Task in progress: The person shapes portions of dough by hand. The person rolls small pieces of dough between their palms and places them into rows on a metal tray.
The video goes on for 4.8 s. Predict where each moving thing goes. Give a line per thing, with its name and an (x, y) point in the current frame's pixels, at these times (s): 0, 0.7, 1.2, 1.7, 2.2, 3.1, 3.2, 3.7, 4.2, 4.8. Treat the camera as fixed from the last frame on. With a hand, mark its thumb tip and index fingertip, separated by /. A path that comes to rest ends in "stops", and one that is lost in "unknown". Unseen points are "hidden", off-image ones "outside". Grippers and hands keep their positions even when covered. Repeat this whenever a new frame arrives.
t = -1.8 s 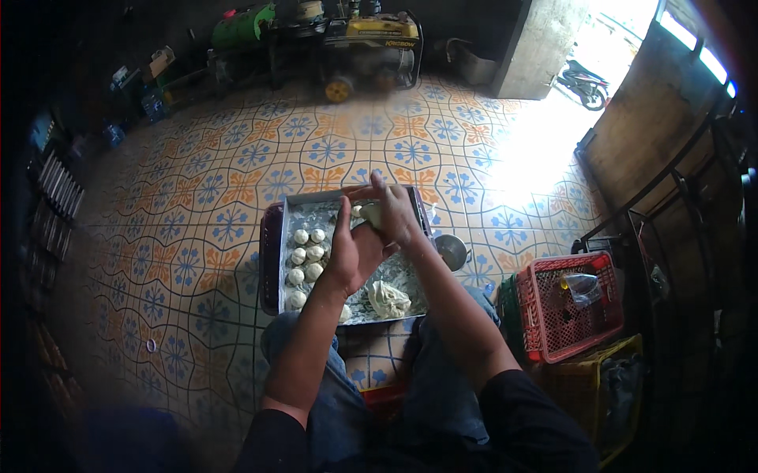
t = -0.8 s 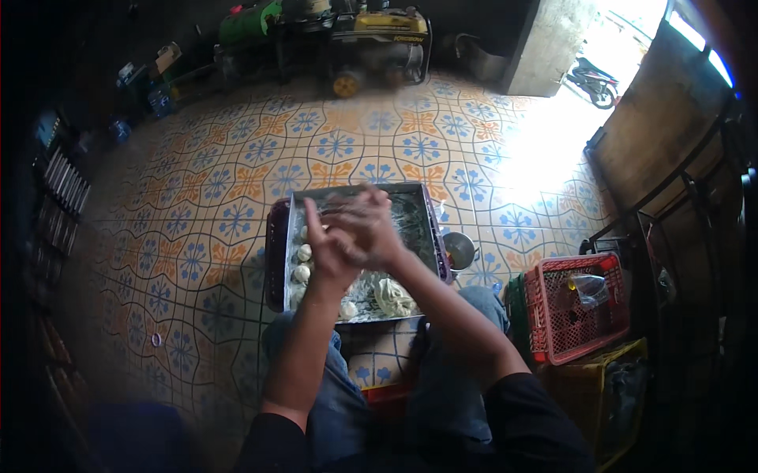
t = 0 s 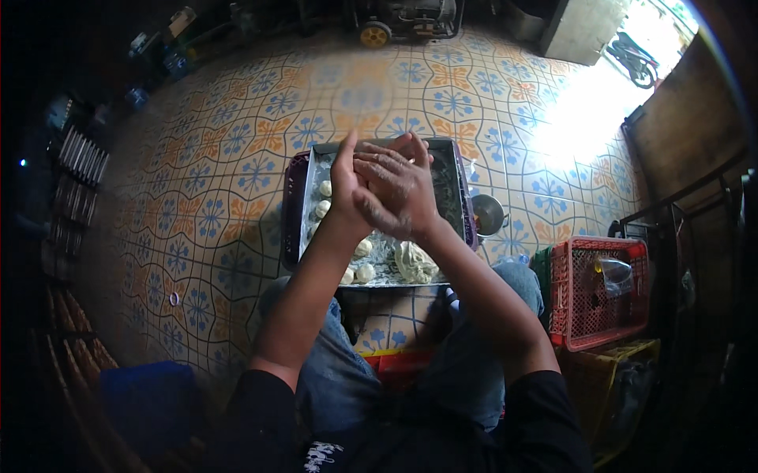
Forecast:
smooth dough ball: hidden hidden (414, 183) (414, 184) (415, 184) (385, 182) (382, 182) (356, 163) (361, 162) (400, 182)
left hand: (360, 134)/(421, 141) (364, 150)/(424, 155) (367, 164)/(433, 170) (374, 160)/(409, 165) (433, 174)/(428, 146) (370, 167)/(409, 171) (364, 159)/(382, 165) (343, 138)/(353, 149) (347, 139)/(360, 148) (386, 148)/(415, 164)
right hand: (368, 181)/(366, 164) (386, 194)/(382, 174) (393, 186)/(393, 161) (384, 199)/(382, 157) (445, 159)/(401, 160) (388, 195)/(384, 182) (415, 165)/(413, 159) (412, 253)/(409, 248) (427, 200)/(421, 198) (408, 174)/(411, 125)

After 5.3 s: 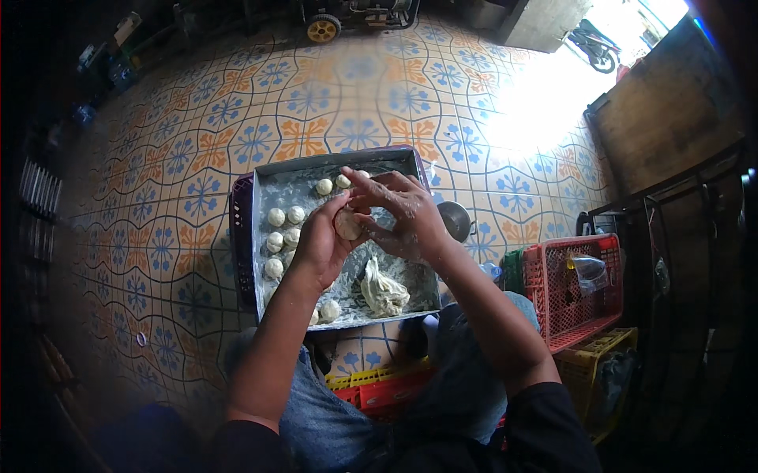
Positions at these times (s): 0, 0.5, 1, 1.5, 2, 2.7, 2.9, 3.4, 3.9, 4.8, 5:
smooth dough ball: (348, 225) (348, 225) (370, 217) hidden hidden hidden hidden hidden hidden hidden (373, 213)
left hand: (340, 191)/(362, 192) (347, 202)/(368, 184) (349, 202)/(384, 200) (402, 231)/(380, 183) (385, 216)/(367, 183) (298, 208)/(384, 193) (302, 208)/(386, 198) (286, 203)/(362, 184) (315, 208)/(376, 197) (298, 196)/(368, 186) (323, 196)/(387, 195)
right hand: (361, 223)/(349, 166) (375, 194)/(379, 143) (368, 188)/(351, 188) (386, 196)/(332, 209) (387, 198)/(331, 209) (343, 249)/(338, 222) (340, 245)/(337, 221) (355, 250)/(345, 228) (340, 241)/(332, 203) (328, 264)/(320, 217) (360, 195)/(353, 176)

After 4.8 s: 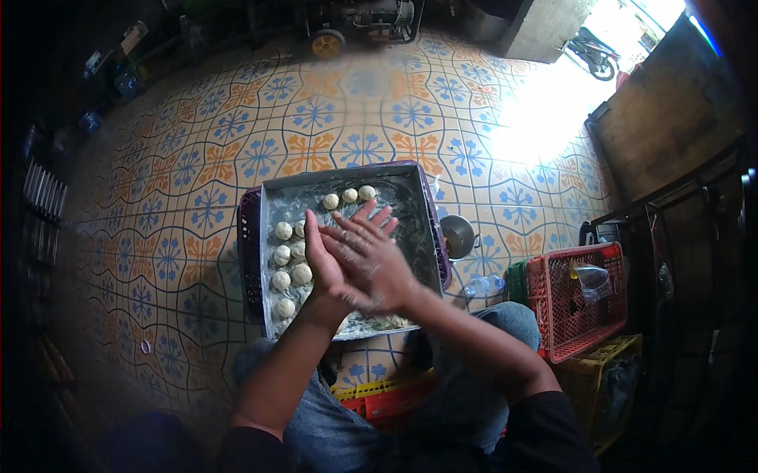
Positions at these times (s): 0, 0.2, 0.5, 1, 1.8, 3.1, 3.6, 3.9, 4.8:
smooth dough ball: hidden (382, 228) (360, 221) (383, 236) (386, 237) (380, 214) hidden hidden (349, 231)
left hand: (309, 210)/(377, 201) (334, 211)/(395, 210) (380, 216)/(381, 214) (381, 252)/(382, 221) (378, 242)/(373, 223) (335, 203)/(366, 188) (320, 219)/(391, 211) (303, 217)/(385, 205) (300, 215)/(378, 212)
right hand: (338, 276)/(331, 231) (369, 211)/(362, 192) (409, 184)/(358, 197) (402, 188)/(362, 207) (400, 183)/(363, 209) (382, 238)/(362, 202) (345, 249)/(340, 224) (347, 224)/(363, 203) (331, 260)/(330, 227)

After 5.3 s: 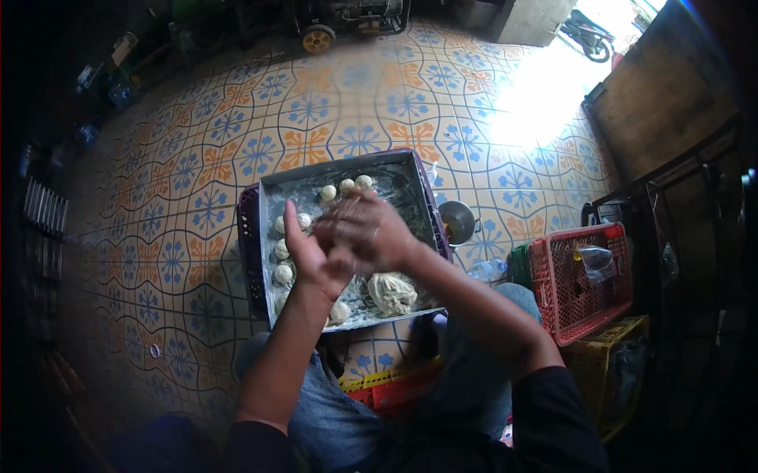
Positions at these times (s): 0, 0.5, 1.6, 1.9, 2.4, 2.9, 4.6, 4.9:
smooth dough ball: (341, 251) hidden (325, 200) (321, 215) (309, 225) stops
large dough lump: (392, 292) (392, 292) (392, 292) (392, 292) (392, 292) (392, 292) (389, 232) (376, 236)
left hand: (289, 202)/(359, 194) (310, 217)/(379, 205) (210, 192)/(238, 182) (195, 195)/(223, 183) (191, 198)/(219, 186) (189, 196)/(217, 185) (208, 197)/(235, 189) (201, 201)/(228, 192)
right hand: (336, 242)/(327, 215) (334, 254)/(340, 235) (341, 185)/(333, 186) (330, 209)/(325, 190) (329, 231)/(321, 218) (327, 231)/(319, 218) (411, 233)/(401, 222) (399, 222)/(390, 212)

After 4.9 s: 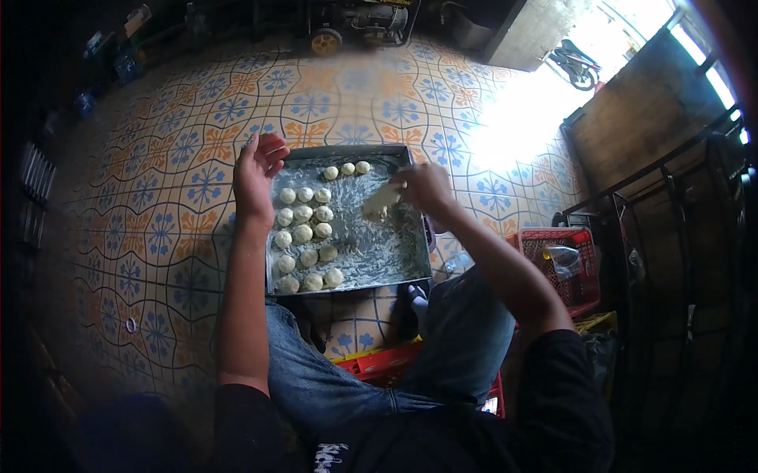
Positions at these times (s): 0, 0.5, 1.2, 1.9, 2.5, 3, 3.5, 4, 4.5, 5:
large dough lump: (381, 201) (376, 209) (395, 187) (376, 213) (376, 202) (386, 185) (381, 208) (387, 164) (384, 215) (388, 212)
left hand: (253, 137)/(275, 137) (275, 136)/(295, 138) (295, 142)/(316, 149) (304, 139)/(321, 147) (308, 139)/(322, 148) (308, 139)/(323, 147) (309, 142)/(322, 149) (317, 147)/(328, 152) (328, 149)/(333, 152) (354, 174)/(351, 171)
right hand: (402, 191)/(395, 183) (389, 221)/(389, 195) (387, 194)/(387, 182) (372, 214)/(373, 202) (387, 223)/(384, 182) (392, 202)/(389, 176) (378, 228)/(383, 202) (392, 191)/(387, 181) (381, 219)/(381, 196) (375, 182)/(375, 163)

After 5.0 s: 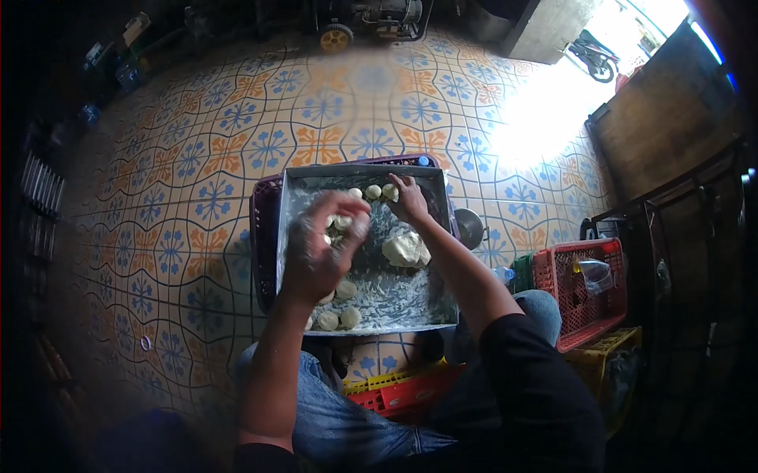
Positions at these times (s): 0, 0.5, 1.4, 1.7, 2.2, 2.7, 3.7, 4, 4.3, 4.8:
small dough ball: (391, 192) (415, 186) (395, 179) (406, 188) (442, 186) hidden hidden hidden hidden hidden
left hand: (369, 227)/(364, 219) (396, 335)/(396, 326) (404, 329)/(399, 332) (399, 329)/(395, 331) (406, 322)/(404, 320) (417, 306)/(409, 292) (398, 252)/(397, 215) (406, 244)/(390, 205) (372, 231)/(390, 217) (340, 241)/(405, 233)
right hand: (390, 201)/(390, 179) (393, 195)/(389, 188) (384, 200)/(380, 197) (384, 210)/(385, 208) (414, 169)/(409, 173) (422, 215)/(409, 212) (409, 211)/(377, 204) (409, 224)/(380, 211) (374, 221)/(371, 196) (364, 259)/(356, 241)

